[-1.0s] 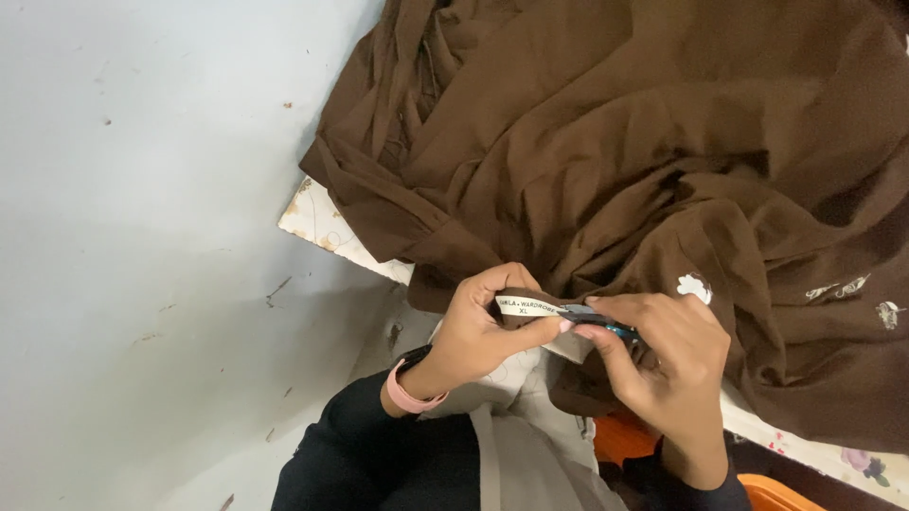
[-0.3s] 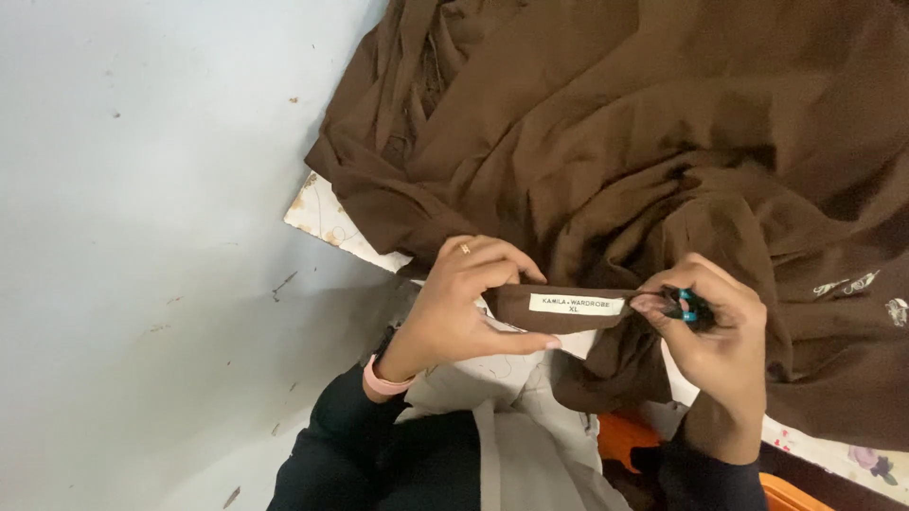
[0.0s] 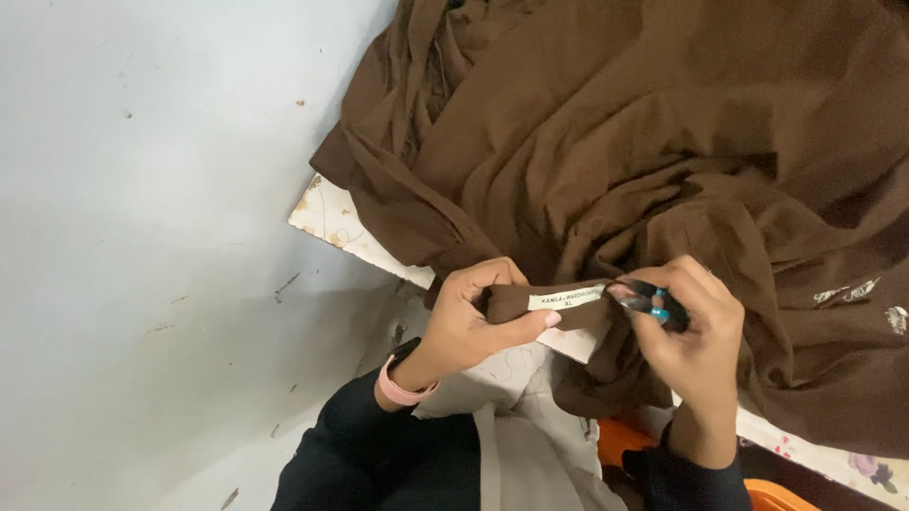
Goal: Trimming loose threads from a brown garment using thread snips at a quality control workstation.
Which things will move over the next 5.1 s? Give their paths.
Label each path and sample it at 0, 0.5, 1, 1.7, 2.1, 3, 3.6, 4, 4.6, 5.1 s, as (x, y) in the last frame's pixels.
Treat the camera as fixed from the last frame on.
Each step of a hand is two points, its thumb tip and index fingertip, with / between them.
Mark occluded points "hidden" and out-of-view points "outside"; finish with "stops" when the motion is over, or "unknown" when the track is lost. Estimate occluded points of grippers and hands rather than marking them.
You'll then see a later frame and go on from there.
black and teal thread snips: (649, 304) (582, 320) (583, 322) (726, 291) (726, 293) (636, 363) (673, 335) (620, 328) (691, 280) (730, 266)
left hand: (555, 316)/(507, 318) (538, 316)/(506, 325) (546, 322)/(511, 329) (471, 275)/(469, 277) (546, 299)/(557, 232) (567, 315)/(537, 308) (560, 303)/(531, 306) (562, 303)/(533, 306) (520, 285)/(501, 250) (482, 260)/(483, 250)
right hand: (630, 291)/(618, 290) (563, 324)/(581, 315) (566, 327)/(580, 324) (680, 277)/(682, 291) (684, 279)/(685, 299) (600, 327)/(593, 319) (640, 325)/(678, 301) (599, 323)/(632, 313) (650, 261)/(663, 275) (701, 246)/(708, 265)

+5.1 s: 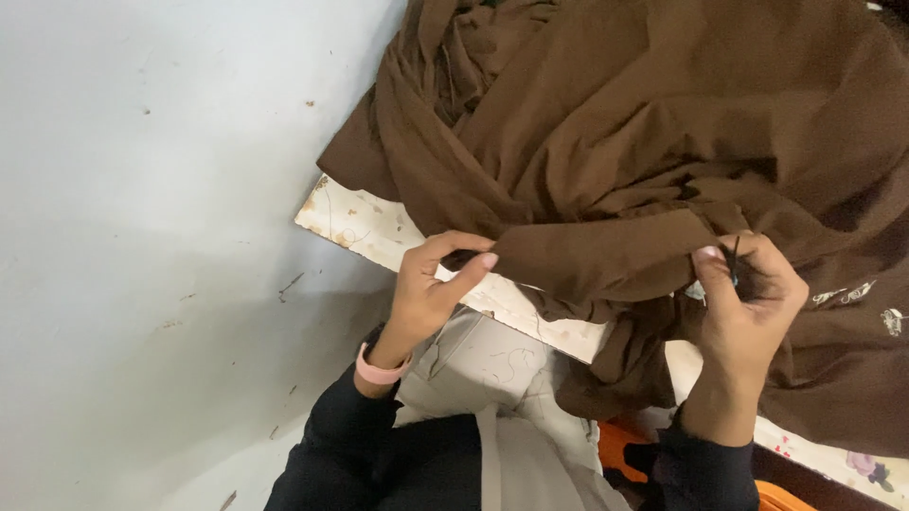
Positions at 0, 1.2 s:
black and teal thread snips: (734, 267) (614, 317)
left hand: (491, 259)/(493, 249) (551, 297)/(544, 234)
right hand: (705, 248)/(712, 266) (602, 311)/(616, 300)

